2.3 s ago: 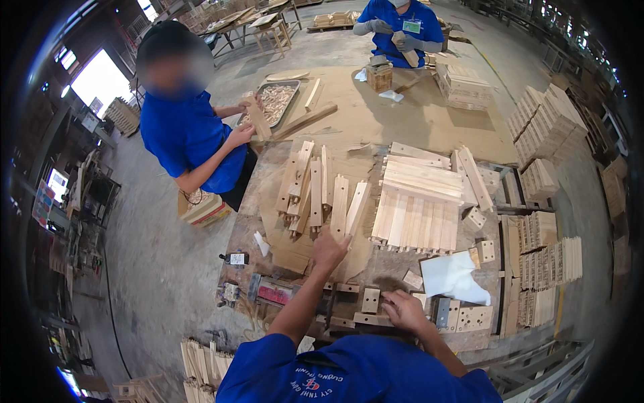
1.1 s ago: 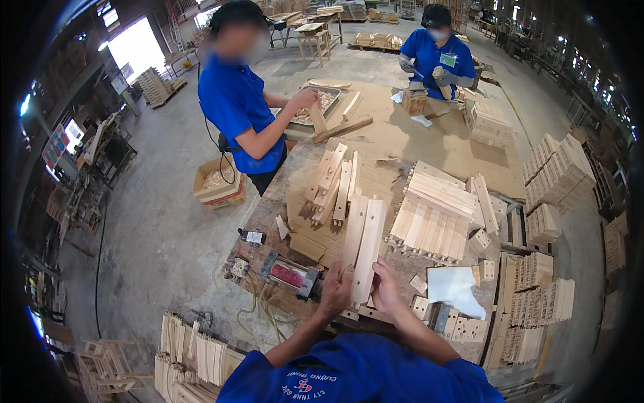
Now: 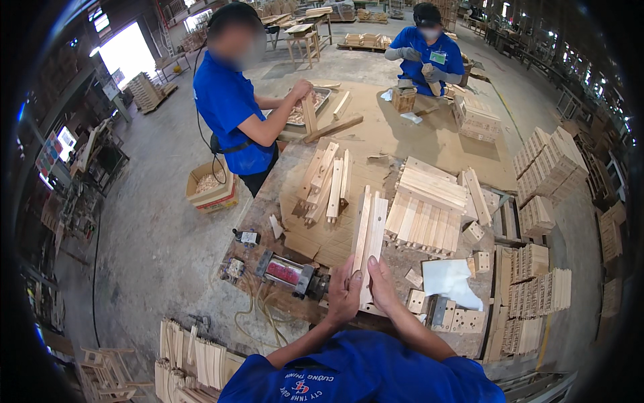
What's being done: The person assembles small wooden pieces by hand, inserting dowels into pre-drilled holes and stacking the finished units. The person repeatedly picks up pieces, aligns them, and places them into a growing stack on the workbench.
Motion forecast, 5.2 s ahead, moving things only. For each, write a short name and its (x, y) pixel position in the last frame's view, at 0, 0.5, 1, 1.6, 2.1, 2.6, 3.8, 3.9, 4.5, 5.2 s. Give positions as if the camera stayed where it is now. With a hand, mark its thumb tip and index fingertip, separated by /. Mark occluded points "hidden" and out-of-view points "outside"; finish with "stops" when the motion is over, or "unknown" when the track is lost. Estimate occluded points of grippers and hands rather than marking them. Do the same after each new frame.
pair of wooden rails with dowels: (370, 245) (365, 240) (358, 253) (369, 254) (375, 252) (377, 250) (386, 301) (386, 300) (389, 303) (391, 303)
left hand: (358, 276)/(353, 256) (353, 274)/(352, 256) (337, 274)/(347, 258) (360, 285)/(355, 262) (364, 287)/(359, 263) (368, 290)/(364, 273) (212, 276)/(207, 275) (212, 276)/(207, 276) (224, 267)/(220, 272) (226, 266)/(224, 273)
right hand: (372, 259)/(361, 254) (364, 270)/(364, 254) (378, 260)/(364, 248) (372, 261)/(382, 239) (379, 256)/(389, 233) (368, 261)/(383, 243) (386, 310)/(385, 288) (385, 310)/(386, 288) (377, 319)/(386, 287) (377, 321)/(385, 287)

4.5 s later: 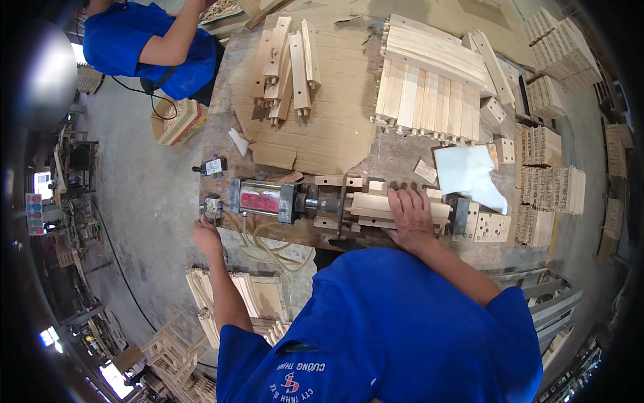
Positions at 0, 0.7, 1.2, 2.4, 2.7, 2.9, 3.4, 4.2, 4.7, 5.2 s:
pair of wooden rails with dowels: (399, 209) (399, 208) (400, 207) (401, 200) (415, 134) (434, 85) (427, 78) stops
pair of wooden rails with dowels: (293, 73) (293, 73) (293, 73) (293, 73) (293, 73) (293, 73) (293, 73) (309, 71) (330, 134) (364, 163)
left hand: (202, 212)/(202, 219) (201, 213)/(204, 219) (203, 210)/(201, 216) (197, 216)/(205, 220) (199, 215)/(206, 222) (200, 216)/(205, 220) (242, 131)/(230, 127) (321, 84)/(321, 85) (336, 198)/(327, 173) (348, 176)/(360, 173)
right hand: (387, 229)/(392, 189) (388, 230)/(391, 190) (383, 230)/(391, 189) (413, 213)/(407, 195) (434, 154)/(432, 129) (442, 105)/(441, 76) (433, 109)/(439, 81) (404, 193)/(407, 174) (351, 153)/(364, 133) (374, 188)/(381, 164)

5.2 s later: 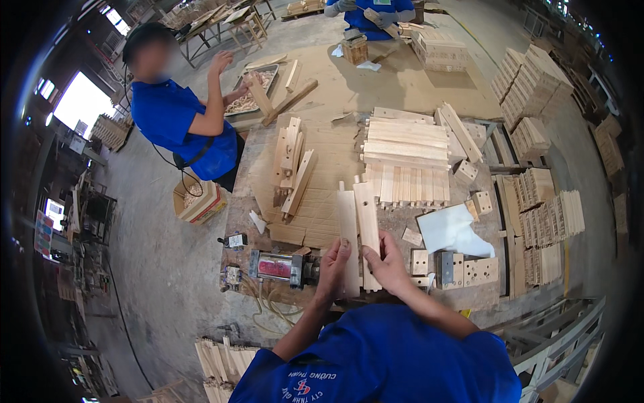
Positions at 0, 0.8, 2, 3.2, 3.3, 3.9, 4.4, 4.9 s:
pair of wooden rails with dowels: (358, 235) (360, 243) (325, 238) (336, 232) (341, 235) (372, 249) (382, 269) (391, 270)
left hand: (344, 242)/(353, 241) (354, 249)/(361, 237) (329, 242)/(330, 233) (352, 238)/(342, 230) (351, 237)/(343, 230) (321, 263)/(317, 255) (213, 285)/(213, 285) (219, 288)/(221, 293)
right hand: (365, 251)/(370, 232) (365, 253)/(365, 235) (351, 263)/(347, 238) (360, 265)/(354, 236) (369, 264)/(361, 235) (388, 264)/(380, 239) (391, 280)/(385, 260) (383, 289)/(384, 255)

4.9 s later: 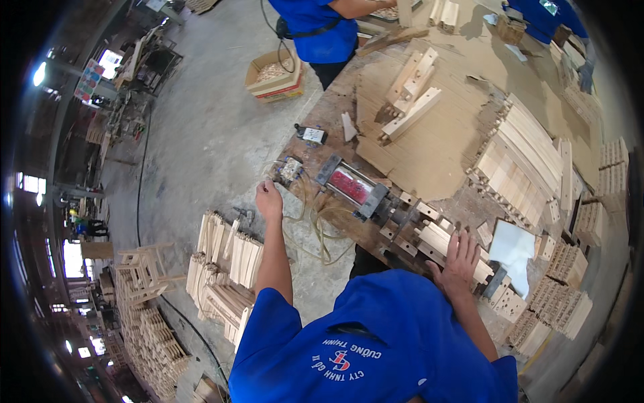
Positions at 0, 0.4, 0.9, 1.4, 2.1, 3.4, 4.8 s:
pair of wooden rails with dowels: (453, 252) (453, 252) (456, 254) (454, 254) (453, 252) (549, 195) (516, 171)
left hand: (265, 178)/(264, 183) (280, 171)/(275, 178) (271, 170)/(271, 176) (279, 166)/(271, 173) (273, 171)/(275, 178) (276, 170)/(275, 175) (401, 129)/(387, 114)
right hand: (433, 264)/(455, 234) (438, 265)/(455, 233) (438, 266)/(457, 233) (435, 266)/(455, 233) (453, 266)/(464, 252) (549, 200)/(545, 193) (478, 236)/(484, 227)

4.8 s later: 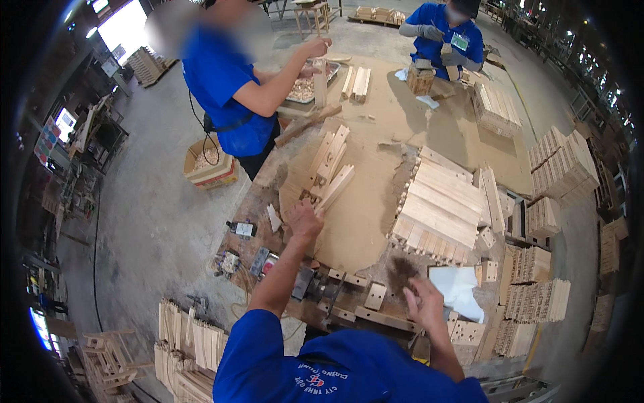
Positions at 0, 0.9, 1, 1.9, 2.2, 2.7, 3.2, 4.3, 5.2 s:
pair of wooden rails with dowels: (331, 158) (333, 167) (337, 166) (372, 243) (377, 268) (397, 286) (394, 290) (372, 307) (374, 300)
left hand: (322, 211)/(307, 200) (323, 191)/(314, 181) (325, 191)/(316, 180) (332, 283)/(342, 278) (350, 311)/(347, 305) (396, 273)/(400, 267) (395, 284)/(395, 265) (367, 268)/(384, 270) (374, 270)/(381, 262)
right hand: (409, 291)/(413, 282) (398, 304)/(400, 294) (395, 303)/(398, 293) (365, 288)/(364, 274) (364, 297)/(366, 277) (385, 307)/(389, 286) (384, 305)/(397, 284) (387, 313)/(382, 305) (390, 303)/(385, 282)

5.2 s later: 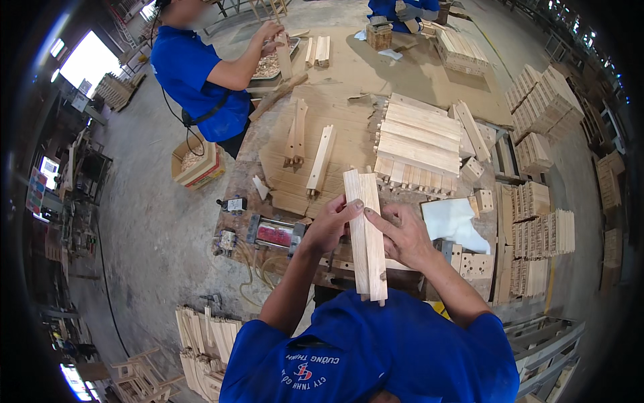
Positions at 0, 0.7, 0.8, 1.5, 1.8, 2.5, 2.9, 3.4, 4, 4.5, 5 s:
pair of wooden rails with dowels: (366, 236) (364, 223) (364, 222) (360, 210) (382, 233) (390, 250) (392, 252) (397, 253) (394, 254) (396, 253) (411, 207)
left hand: (359, 204)/(367, 198) (361, 212)/(360, 193) (362, 212)/(361, 194) (367, 211)/(358, 205) (338, 233)/(329, 223) (204, 255)/(201, 258) (220, 245)/(215, 250) (211, 243)/(213, 248) (218, 239)/(214, 250) (211, 240)/(214, 247) (213, 239)/(216, 248)
right hand: (385, 237)/(372, 212) (368, 237)/(372, 228) (368, 238)/(372, 229) (373, 239)/(380, 206) (395, 248)/(390, 222) (395, 263)/(392, 240) (382, 271)/(388, 233) (387, 271)/(390, 235) (384, 273)/(388, 236) (388, 267)/(394, 241) (418, 209)/(417, 203)

